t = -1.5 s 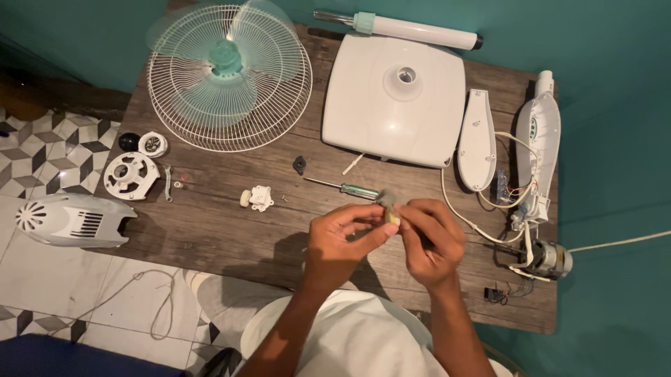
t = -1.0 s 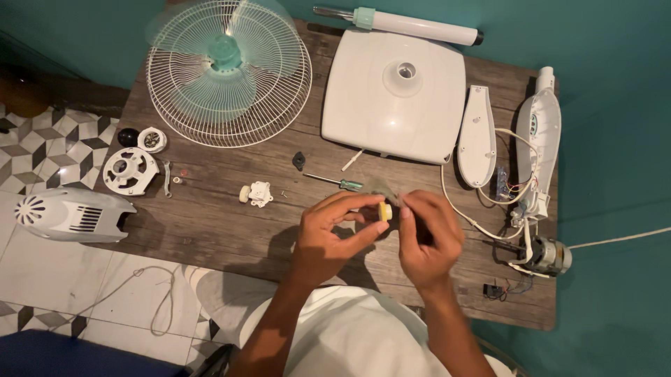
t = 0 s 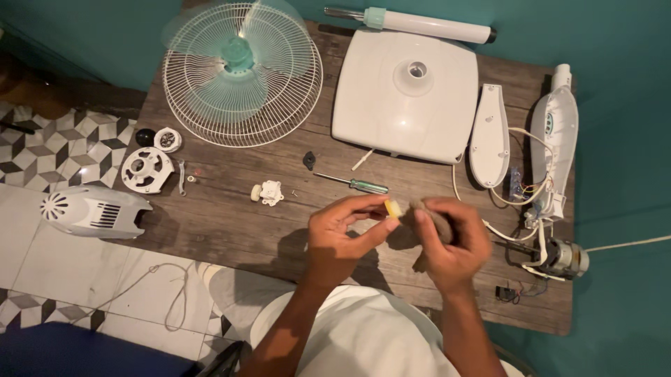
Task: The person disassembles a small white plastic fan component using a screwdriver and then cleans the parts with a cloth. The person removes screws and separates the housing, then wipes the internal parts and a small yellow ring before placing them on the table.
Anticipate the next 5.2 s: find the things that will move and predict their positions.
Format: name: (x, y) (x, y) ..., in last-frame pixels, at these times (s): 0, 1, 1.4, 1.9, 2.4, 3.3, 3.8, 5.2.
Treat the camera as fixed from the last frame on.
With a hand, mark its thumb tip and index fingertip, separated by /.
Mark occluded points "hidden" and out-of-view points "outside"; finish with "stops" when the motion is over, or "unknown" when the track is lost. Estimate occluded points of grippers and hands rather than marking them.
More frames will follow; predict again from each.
small yellow plastic gear: (394, 208) (396, 218) (399, 226) (394, 225) (384, 219) (393, 216) stops
grey-brown cleaning cloth: (432, 228) (436, 229) (433, 239) (426, 249) (427, 236) (425, 238) (419, 268) (415, 259)
left hand: (391, 225)/(385, 197) (393, 233)/(395, 204) (396, 240)/(401, 211) (386, 236)/(392, 211) (379, 231)/(384, 207) (393, 233)/(396, 202) stops
right hand: (416, 211)/(427, 204) (413, 216)/(413, 207) (415, 218)/(414, 209) (435, 209)/(429, 201) (419, 236)/(424, 210) (402, 231)/(408, 214) (410, 222)/(406, 214) (404, 217)/(403, 214)

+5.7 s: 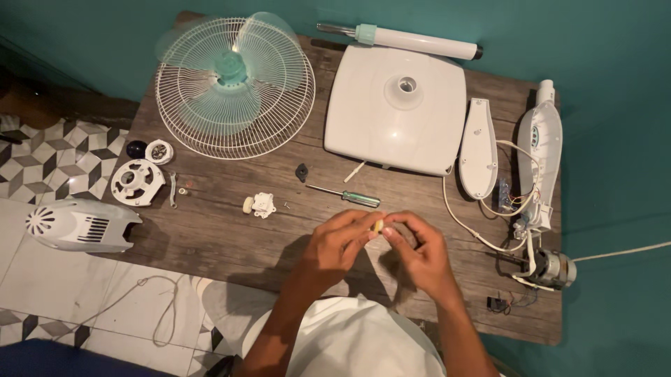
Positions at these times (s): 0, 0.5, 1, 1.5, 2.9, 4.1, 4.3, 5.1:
small yellow plastic gear: (379, 225) (375, 229) (384, 237) (384, 225) (374, 244) (375, 248) (355, 231) (351, 249)
grey-brown cleaning cloth: (392, 266) (387, 264) (398, 301) (401, 296) (403, 255) (404, 254) (391, 259) (356, 273)
left hand: (375, 236)/(384, 211) (373, 228)/(381, 228) (376, 251)/(387, 228) (385, 236)/(381, 216) (380, 260)/(373, 236) (383, 260)/(375, 241) (364, 242)/(352, 226) (350, 250)/(351, 233)
right hand: (385, 230)/(384, 222) (380, 242)/(383, 230) (396, 232)/(389, 237) (394, 234)/(390, 231) (381, 247)/(382, 239) (385, 246)/(384, 237) (385, 231)/(385, 225) (359, 244)/(354, 244)

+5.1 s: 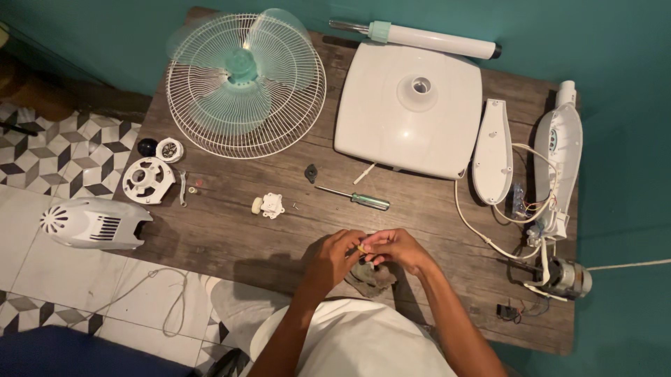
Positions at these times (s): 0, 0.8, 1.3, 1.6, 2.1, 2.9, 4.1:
small yellow plastic gear: (362, 249) (372, 202) (378, 176) stops
grey-brown cleaning cloth: (371, 276) (371, 276) (371, 276) (371, 276) (371, 276) (382, 263) (401, 255)
small black plastic piece: (310, 173) (310, 173) (307, 169) (321, 210) (361, 226) (369, 246) (371, 257)
left hand: (361, 252)/(363, 236) (316, 244)/(313, 231) (305, 247)/(308, 239) (316, 220)/(320, 213) (356, 228)/(356, 221) (367, 250)/(374, 224) (397, 265)/(375, 250)
right hand: (370, 246)/(365, 246) (346, 179)/(352, 170) (309, 174)/(309, 167) (331, 206)/(330, 208) (379, 225)/(375, 231) (386, 245)/(387, 236) (400, 241)/(404, 238)

